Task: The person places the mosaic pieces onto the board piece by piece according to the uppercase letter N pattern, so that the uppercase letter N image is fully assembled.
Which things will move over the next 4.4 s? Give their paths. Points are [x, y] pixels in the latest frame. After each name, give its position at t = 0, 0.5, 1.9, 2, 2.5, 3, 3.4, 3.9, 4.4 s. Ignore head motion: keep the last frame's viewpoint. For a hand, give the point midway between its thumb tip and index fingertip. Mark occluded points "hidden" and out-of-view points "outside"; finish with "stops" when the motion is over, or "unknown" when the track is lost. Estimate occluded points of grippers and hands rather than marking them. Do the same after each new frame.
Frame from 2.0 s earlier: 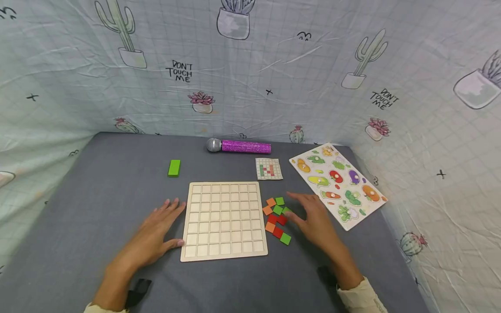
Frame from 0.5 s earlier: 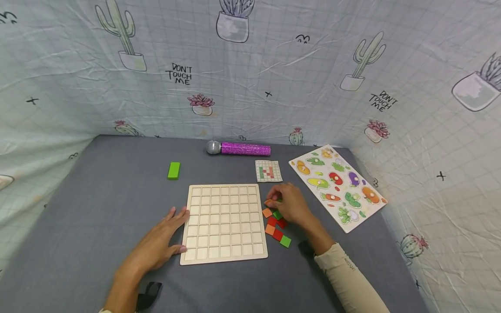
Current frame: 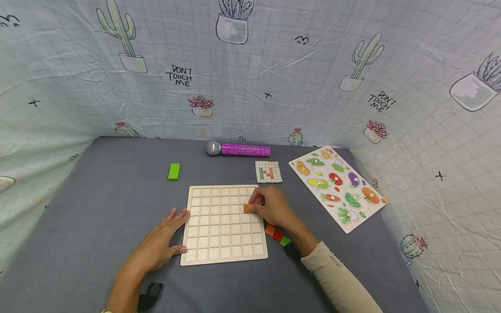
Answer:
orange square mosaic tile: [247, 209] [236, 208] stops
orange square mosaic tile: hidden hidden [266, 213] [266, 213] [267, 211] [258, 209] [245, 215] [236, 217] [234, 218]
right hand: [248, 207] [237, 207] [261, 210] [262, 211] [263, 210] [258, 207] [245, 215] [236, 216] [235, 218]

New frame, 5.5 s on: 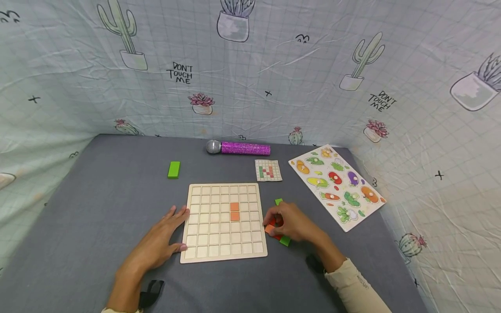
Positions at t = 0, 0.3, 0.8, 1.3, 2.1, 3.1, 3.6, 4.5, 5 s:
orange square mosaic tile: [269, 229] [273, 228] [270, 227] [254, 226] [235, 226] stops
right hand: [265, 229] [268, 230] [267, 228] [254, 225] [235, 226] [263, 219] [272, 218] [265, 220] [265, 221]

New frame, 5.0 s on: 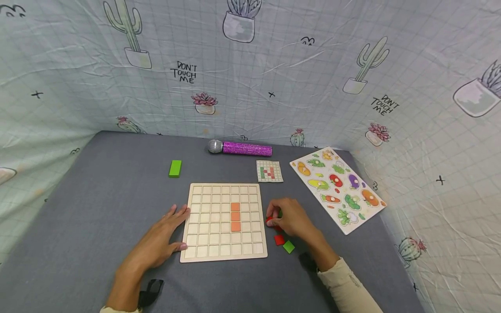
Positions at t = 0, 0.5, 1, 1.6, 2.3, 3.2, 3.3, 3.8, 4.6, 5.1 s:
red square mosaic tile: [269, 219] [254, 230] [238, 234] stops
red square mosaic tile: [282, 224] [282, 224] [282, 224] [282, 224] [279, 223] [272, 223] [269, 222] [251, 223] [226, 226] [225, 227]
right hand: [266, 222] [255, 229] [239, 233] [238, 237] [270, 225] [268, 226] [266, 224] [252, 224] [228, 227] [225, 227]

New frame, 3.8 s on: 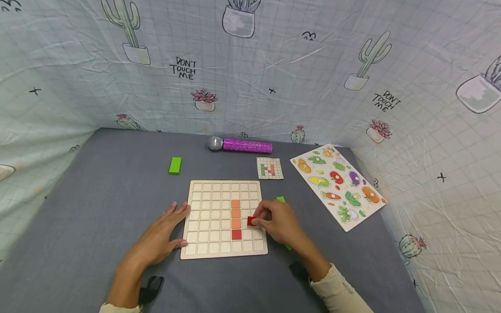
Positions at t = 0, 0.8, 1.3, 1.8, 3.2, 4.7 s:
red square mosaic tile: [251, 221] [226, 224] stops
red square mosaic tile: [280, 236] [280, 236] [280, 236] hidden [273, 233] [229, 220]
right hand: [252, 222] [228, 224] [225, 225] [244, 228] [270, 235] [230, 218]

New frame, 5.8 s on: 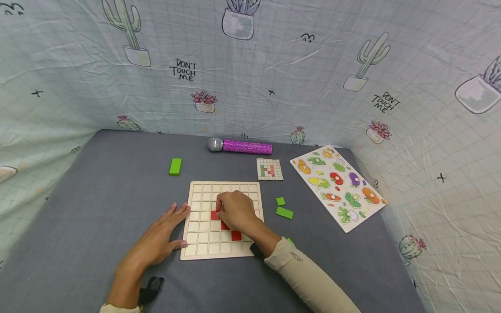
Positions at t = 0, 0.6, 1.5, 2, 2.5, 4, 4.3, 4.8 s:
green square mosaic tile: [280, 201] [280, 201] [280, 201] [279, 201] [270, 201] [216, 208] [209, 206] [205, 206]
right hand: [216, 214] [226, 214] [270, 204] [276, 201] [268, 200] [216, 208] [210, 205] [205, 204]

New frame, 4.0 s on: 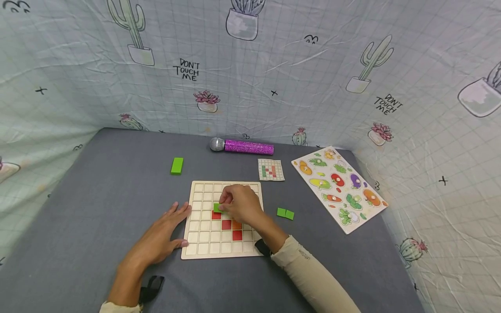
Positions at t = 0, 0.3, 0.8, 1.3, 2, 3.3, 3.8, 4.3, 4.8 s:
green square mosaic tile: [218, 208] [211, 206] [206, 205] stops
green square mosaic tile: [281, 212] [281, 212] [281, 212] [281, 212] hidden [277, 213] [264, 213] [244, 214] [224, 218]
right hand: [218, 207] [211, 205] [206, 203] [209, 207] [241, 209] [274, 216] [262, 214] [244, 214] [226, 217]

